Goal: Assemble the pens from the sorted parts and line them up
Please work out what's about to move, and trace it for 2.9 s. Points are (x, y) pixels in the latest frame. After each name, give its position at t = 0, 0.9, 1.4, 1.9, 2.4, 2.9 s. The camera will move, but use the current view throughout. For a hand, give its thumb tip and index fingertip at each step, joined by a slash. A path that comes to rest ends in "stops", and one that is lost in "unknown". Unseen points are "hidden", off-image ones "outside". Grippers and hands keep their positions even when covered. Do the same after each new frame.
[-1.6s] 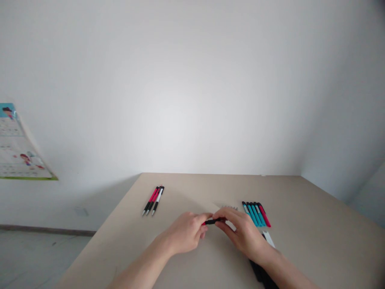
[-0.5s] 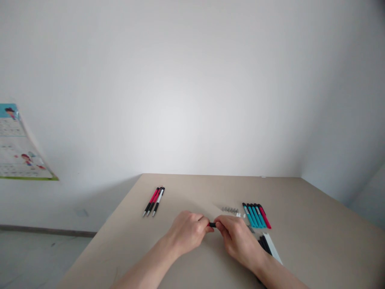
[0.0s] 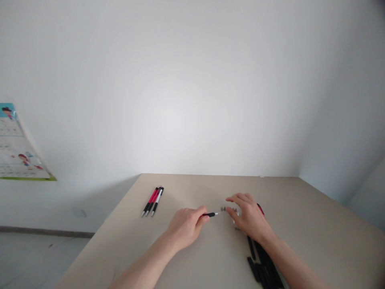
silver pen tip: (222, 209) (218, 210) (218, 214) (218, 218) stops
left hand: (207, 217)/(206, 220) (204, 212)/(203, 220) (206, 215)/(201, 227) (206, 218)/(206, 223) (208, 220)/(209, 224) (206, 223)/(204, 222)
right hand: (227, 206)/(225, 202) (220, 210)/(218, 210) (218, 213)/(216, 215) (218, 213)/(223, 226) (216, 216)/(230, 230) (217, 217)/(231, 231)

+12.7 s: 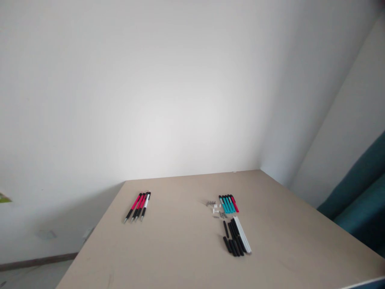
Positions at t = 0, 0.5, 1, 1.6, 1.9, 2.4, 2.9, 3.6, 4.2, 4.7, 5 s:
pink pen barrel with black clicker: (235, 203) (235, 203) (235, 203) (235, 203) (235, 203) (235, 203) (234, 204) (225, 195) (195, 204) (188, 199) (188, 200)

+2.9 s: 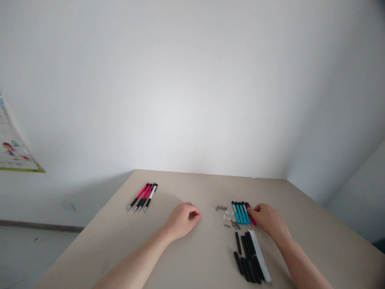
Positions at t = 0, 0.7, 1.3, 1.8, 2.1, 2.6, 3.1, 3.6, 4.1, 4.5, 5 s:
pink pen barrel with black clicker: (251, 214) (241, 201) (203, 205) (196, 198) (196, 199) (200, 202) (200, 206) (202, 208) stops
white ink refill: hidden hidden hidden hidden hidden hidden hidden (257, 252) (250, 240) (237, 204) (221, 207)
left hand: (197, 216)/(200, 220) (200, 215)/(203, 212) (197, 206)/(201, 207) (198, 203)/(197, 206) (198, 204)/(198, 208) (198, 207)/(200, 210) (199, 210)/(201, 212) (200, 213)/(201, 212) stops
right hand: (250, 208)/(253, 216) (239, 201)/(241, 206) (214, 208)/(210, 202) unknown

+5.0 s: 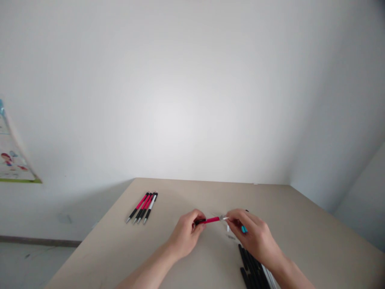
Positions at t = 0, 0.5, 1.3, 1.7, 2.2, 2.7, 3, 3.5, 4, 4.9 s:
pink pen barrel with black clicker: (208, 221) (208, 218) (209, 220) (207, 219) (204, 217) (202, 221) (204, 224) (199, 222) (198, 222) (202, 229)
white ink refill: (225, 218) (222, 217) (220, 219) (224, 217) (223, 216) (214, 220) (211, 223) (206, 219) (206, 218) (212, 226)
left hand: (204, 225)/(206, 224) (203, 221)/(204, 222) (203, 224)/(207, 224) (202, 222)/(206, 222) (199, 220)/(203, 219) (201, 224)/(205, 224) (202, 228)/(210, 229) (203, 221)/(205, 229) (203, 220)/(204, 228) (207, 228)/(209, 236)
right hand: (230, 221)/(227, 222) (230, 216)/(224, 217) (225, 219)/(217, 219) (226, 218)/(222, 217) (227, 218)/(226, 220) (216, 220)/(215, 224) (212, 225)/(211, 229) (238, 209)/(235, 208) (229, 213)/(227, 214) (216, 225)/(216, 230)

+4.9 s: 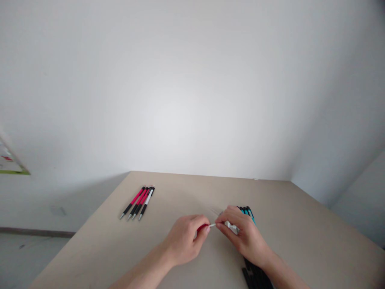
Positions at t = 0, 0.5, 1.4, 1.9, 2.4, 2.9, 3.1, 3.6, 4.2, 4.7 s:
pink pen barrel with black clicker: (202, 228) (195, 216) (199, 231) (202, 231) (203, 229) (202, 228) (202, 228) (204, 228) (207, 232) (197, 212)
white ink refill: (212, 225) (231, 202) (206, 241) (206, 241) (206, 241) (206, 241) (206, 241) (206, 241) (206, 241) (203, 233)
small metal spring: (233, 236) (233, 236) (233, 236) (232, 236) (225, 228) (230, 240) (230, 240) (230, 240) hidden hidden
small white plastic pen insert: (229, 226) (229, 226) (229, 226) (229, 226) (229, 226) (229, 226) (229, 226) (223, 221) (213, 228) hidden
left hand: (207, 227)/(209, 235) (199, 214)/(201, 220) (203, 234)/(206, 236) (204, 238)/(211, 240) (204, 233)/(211, 232) (204, 232)/(209, 233) (204, 231)/(210, 231) (206, 230)/(215, 225) (211, 235)/(213, 238) (196, 214)/(201, 217)
right hand: (218, 224)/(217, 229) (247, 200)/(247, 204) (239, 225)/(234, 227) (238, 233)/(236, 239) (229, 226)/(226, 232) (239, 220)/(234, 222) (237, 227)/(233, 229) (226, 221)/(225, 226) (213, 230)/(215, 233) (213, 248)/(214, 250)

